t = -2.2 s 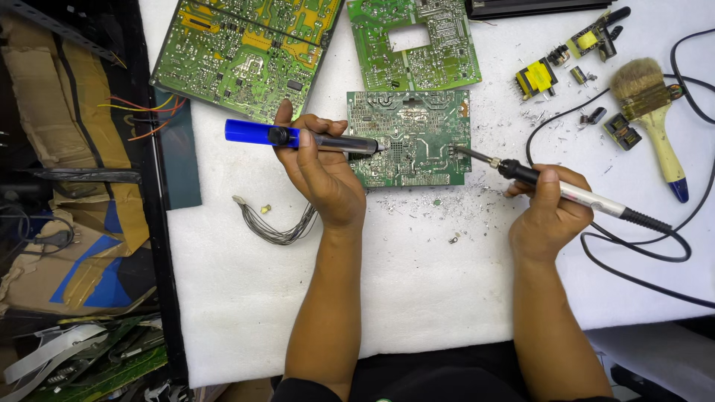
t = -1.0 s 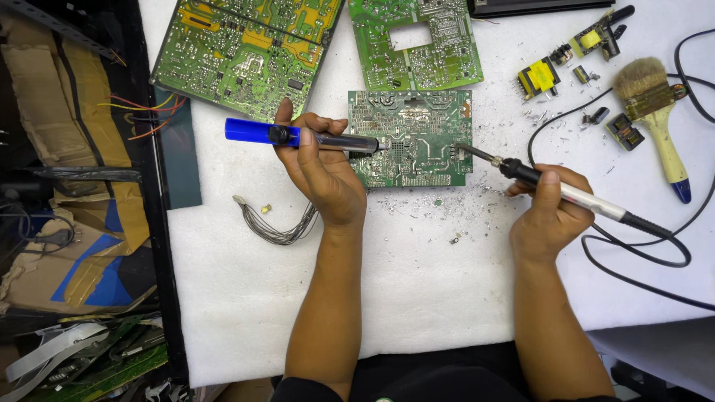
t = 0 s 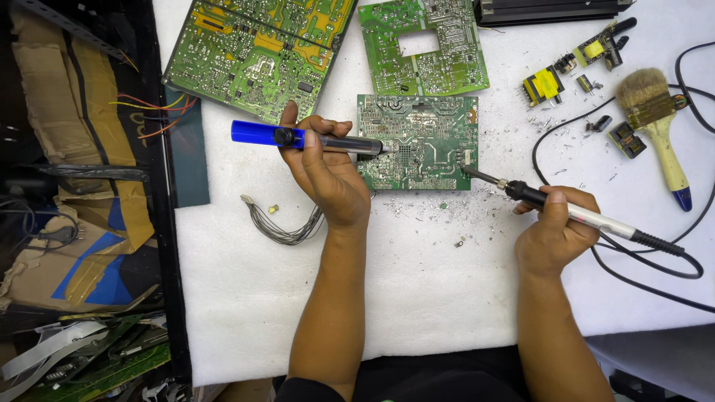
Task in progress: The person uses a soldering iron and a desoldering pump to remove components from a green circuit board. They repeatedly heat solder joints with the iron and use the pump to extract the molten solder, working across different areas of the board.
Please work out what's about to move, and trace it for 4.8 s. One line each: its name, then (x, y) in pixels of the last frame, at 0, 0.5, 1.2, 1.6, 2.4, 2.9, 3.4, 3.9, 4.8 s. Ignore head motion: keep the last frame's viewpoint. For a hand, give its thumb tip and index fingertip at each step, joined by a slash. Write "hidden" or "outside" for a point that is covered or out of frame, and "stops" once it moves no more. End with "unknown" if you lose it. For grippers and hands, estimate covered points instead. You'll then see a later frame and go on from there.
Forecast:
blue and silver desoldering pump: (309, 140) (308, 140) (309, 139) (303, 139) (282, 142) (284, 141) stops
white and black soldering iron: (567, 209) (541, 213) (541, 225) (545, 228) (512, 199) (511, 210) (515, 206) (504, 205) (506, 209)
left hand: (310, 138)/(291, 108) (308, 137)/(289, 108) (309, 137)/(290, 108) (302, 135)/(283, 108) (273, 138)/(259, 114) (276, 136)/(263, 112) (283, 137)/(269, 113) stops
right hand: (557, 192)/(546, 193) (523, 199)/(530, 191) (521, 210)/(525, 205) (524, 215)/(527, 210) (492, 183)/(493, 176) (487, 198)/(489, 194) (492, 192)/(491, 187) (483, 191)/(483, 187) (482, 195)/(481, 191)

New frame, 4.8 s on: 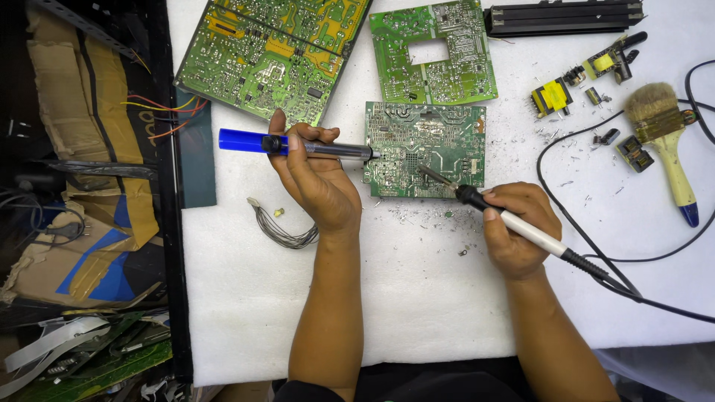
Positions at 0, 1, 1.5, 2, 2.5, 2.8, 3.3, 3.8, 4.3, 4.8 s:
blue and silver desoldering pump: (297, 146) (294, 155) (326, 74) (285, 150) (299, 150) (317, 145) (325, 143) (318, 142) (317, 140) (310, 141)
white and black soldering iron: (512, 220) (497, 211) (495, 206) (523, 144) (515, 152) (516, 150) (518, 148) (514, 148) (514, 148) (517, 142)
left hand: (291, 141)/(277, 117) (293, 150)/(275, 125) (360, 98)/(349, 54) (239, 154)/(267, 113) (262, 149)/(285, 121) (313, 137)/(301, 115) (325, 134)/(308, 112) (317, 134)/(300, 112) (318, 132)/(300, 111) (310, 132)/(293, 113)
right hand: (488, 205)/(488, 200) (480, 205)/(479, 191) (466, 196)/(482, 183) (493, 129)/(504, 121) (491, 141)/(486, 143) (493, 144)/(490, 144) (495, 138)/(490, 141) (492, 140)/(487, 142) (489, 139)/(486, 142) (492, 137)/(491, 137)

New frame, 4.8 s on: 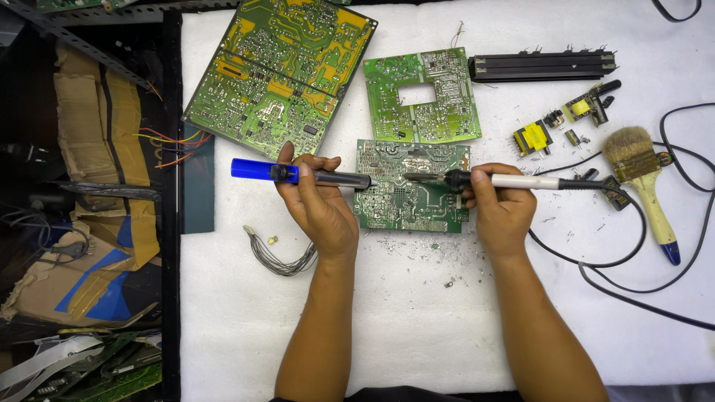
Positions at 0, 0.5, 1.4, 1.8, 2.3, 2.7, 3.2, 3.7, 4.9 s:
white and black soldering iron: (499, 180) (517, 179) (495, 185) (499, 183) (504, 183) (524, 182) (569, 174) (552, 178) (569, 180)
right hand: (476, 174)/(475, 174) (497, 168)/(496, 168) (469, 178)/(470, 175) (474, 175)/(475, 173) (482, 173)/(480, 172) (500, 168)/(497, 175) (548, 162)/(543, 169) (530, 167)/(525, 174) (547, 168)/(542, 174)

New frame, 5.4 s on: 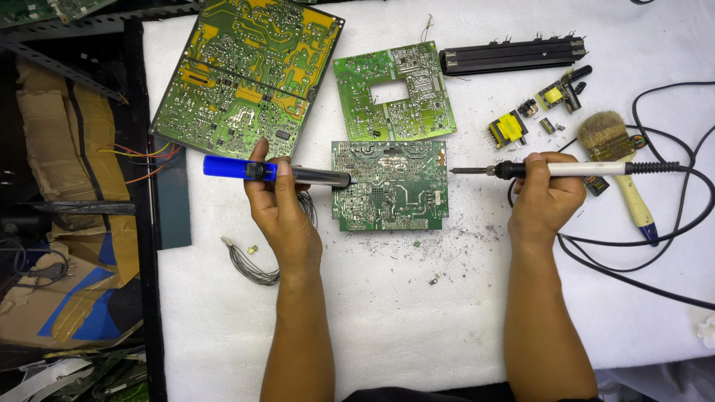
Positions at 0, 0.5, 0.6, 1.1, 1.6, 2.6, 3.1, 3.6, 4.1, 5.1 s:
blue and silver desoldering pump: (278, 173) (278, 173) (278, 173) (278, 173) (277, 174) (312, 167) (342, 161) (346, 169) (365, 167) (371, 166)
white and black soldering iron: (556, 169) (546, 169) (554, 169) (558, 167) (540, 165) (534, 161) (533, 164) (537, 172) (534, 170) (527, 169)
left hand: (284, 168)/(262, 148) (284, 167)/(261, 147) (283, 168)/(261, 148) (281, 167)/(259, 147) (282, 169)/(261, 149) (319, 163)/(297, 138) (356, 158)/(328, 128) (361, 169)/(334, 137) (378, 170)/(355, 136) (385, 170)/(364, 138)
right hand: (533, 157)/(529, 163) (522, 158)/(518, 165) (532, 156)/(528, 164) (535, 153)/(530, 160) (518, 149)/(514, 157) (510, 147)/(508, 154) (508, 149)/(505, 155) (511, 157)/(504, 165) (513, 154)/(505, 161) (503, 154)/(499, 163)

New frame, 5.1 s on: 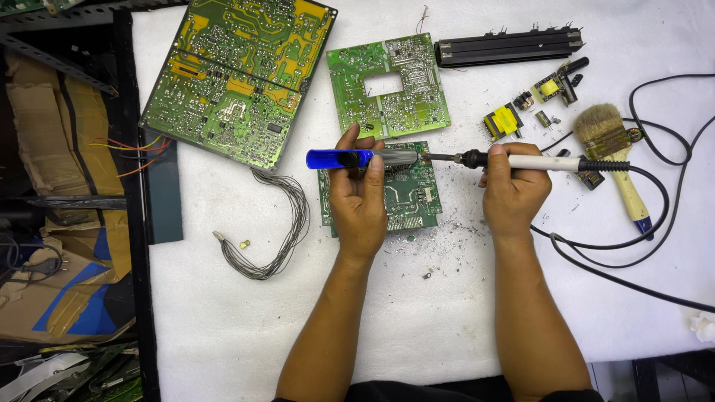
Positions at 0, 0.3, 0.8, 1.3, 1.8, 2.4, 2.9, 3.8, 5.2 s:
blue and silver desoldering pump: (363, 159) (362, 158) (362, 158) (359, 158) (360, 158) (368, 151) (369, 150) (377, 148) (361, 168)
white and black soldering iron: (522, 162) (527, 164) (526, 165) (523, 165) (518, 164) (517, 164) (518, 166) (542, 163) (558, 161)
dark green circuit board: (379, 190) (379, 190) (379, 190) (379, 190) (379, 190) (379, 190) (379, 190) (379, 190) (386, 205)
left hand: (377, 162)/(356, 130) (375, 160)/(354, 129) (374, 160)/(353, 129) (372, 159)/(351, 128) (373, 160)/(352, 129) (384, 154)/(361, 122) (385, 152)/(363, 121) (394, 151)/(381, 119) (336, 163)/(360, 136)
right hand: (498, 147)/(494, 156) (503, 149)/(498, 157) (504, 149)/(499, 159) (500, 150)/(494, 158) (493, 148)/(490, 155) (488, 151)/(488, 156) (486, 159)/(487, 156) (515, 149)/(515, 147) (530, 149)/(520, 162)

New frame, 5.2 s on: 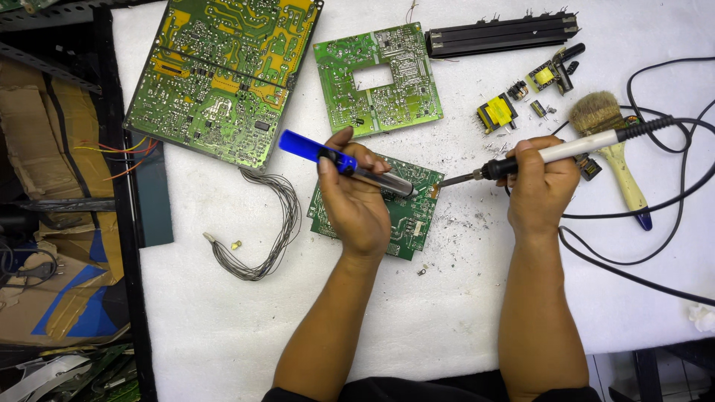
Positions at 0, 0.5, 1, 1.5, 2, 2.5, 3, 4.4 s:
blue and silver desoldering pump: (349, 165) (357, 167) (359, 167) (361, 161) (366, 159) (367, 159) (369, 160) (265, 161)
white and black soldering iron: (552, 152) (544, 154) (533, 151) (526, 147) (525, 148) (526, 150) (534, 153) (518, 161)
left hand: (323, 161)/(347, 132) (336, 165)/(362, 138) (338, 164)/(363, 140) (352, 162)/(362, 136) (377, 156)/(364, 134) (372, 156)/(366, 134) (375, 158)/(368, 132) (220, 144)/(247, 122)
right hand: (524, 140)/(513, 154) (511, 145)/(502, 158) (503, 144)/(497, 156) (496, 143)/(496, 154) (494, 146)/(495, 152) (491, 154)/(495, 153) (504, 153)/(505, 154) (498, 151)/(486, 156)

